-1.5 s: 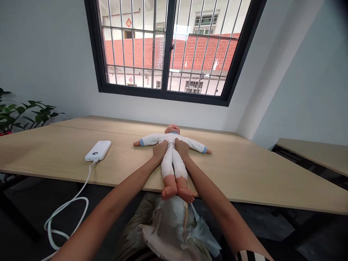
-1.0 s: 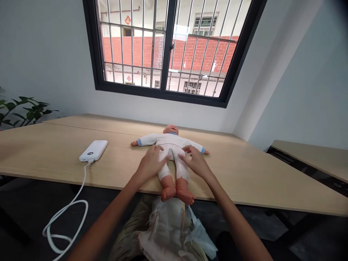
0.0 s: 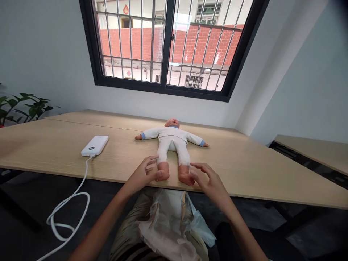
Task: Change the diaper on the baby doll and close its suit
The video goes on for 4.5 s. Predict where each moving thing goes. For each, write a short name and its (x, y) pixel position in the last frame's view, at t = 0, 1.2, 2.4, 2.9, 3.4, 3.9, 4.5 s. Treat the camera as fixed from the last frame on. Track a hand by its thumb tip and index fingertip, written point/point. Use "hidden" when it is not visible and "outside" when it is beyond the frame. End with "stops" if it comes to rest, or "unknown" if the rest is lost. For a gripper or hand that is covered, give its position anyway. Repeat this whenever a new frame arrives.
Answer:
left hand: (163, 170)/(160, 158) (168, 178)/(171, 162) (167, 179)/(172, 161) (166, 178)/(171, 159) (166, 178)/(171, 159) (167, 178)/(171, 160) (169, 180)/(166, 160)
right hand: (192, 172)/(190, 166) (176, 179)/(182, 164) (176, 180)/(180, 162) (174, 181)/(181, 160) stops

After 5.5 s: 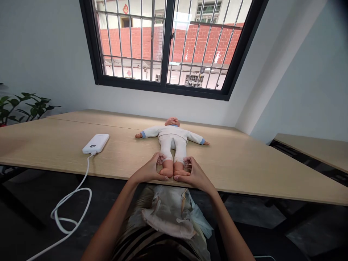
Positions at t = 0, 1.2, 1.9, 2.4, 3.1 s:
left hand: (169, 179)/(166, 159) (170, 178)/(171, 156) (168, 178)/(177, 160) stops

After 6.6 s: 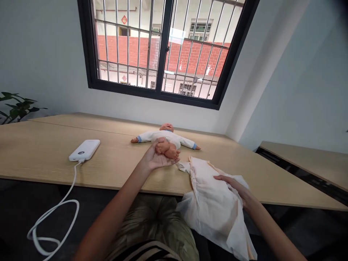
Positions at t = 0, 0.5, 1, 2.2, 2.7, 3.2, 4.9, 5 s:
white diaper: (214, 204) (176, 181) (149, 165) (168, 168) (165, 169) (162, 169) (162, 156) (162, 156)
left hand: (165, 140)/(161, 148) (176, 111)/(181, 115) (164, 155)/(171, 161) unknown

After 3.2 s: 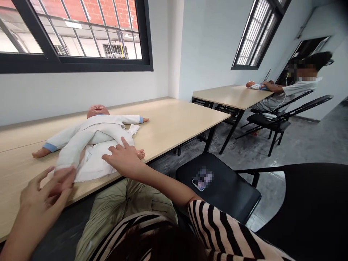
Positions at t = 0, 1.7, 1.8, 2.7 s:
white diaper: (99, 159) (96, 146) (96, 146) (96, 130)
left hand: (67, 187)/(70, 165) (76, 158)/(79, 158) (76, 159)/(79, 157) (80, 119)/(83, 118)
right hand: (113, 157)/(108, 158) (113, 150)/(109, 149) (113, 151)/(110, 149) (103, 107)/(101, 114)

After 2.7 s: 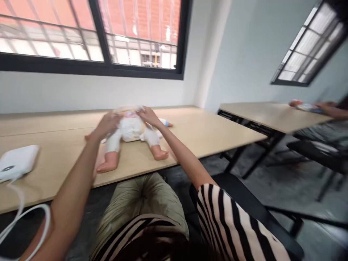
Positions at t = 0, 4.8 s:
left hand: (122, 116)/(123, 115) (181, 153)/(185, 147)

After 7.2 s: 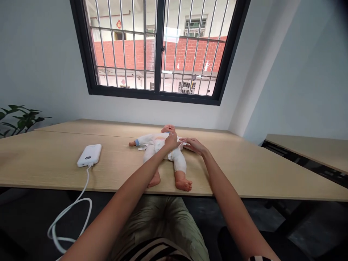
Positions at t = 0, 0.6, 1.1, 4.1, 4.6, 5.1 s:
left hand: (180, 140)/(179, 136) (181, 153)/(184, 150) (182, 153)/(183, 151) (161, 143)/(161, 141) (153, 145)/(146, 144) (148, 143)/(146, 142)
right hand: (184, 141)/(182, 142) (176, 139)/(176, 141) (171, 139)/(173, 143) unknown

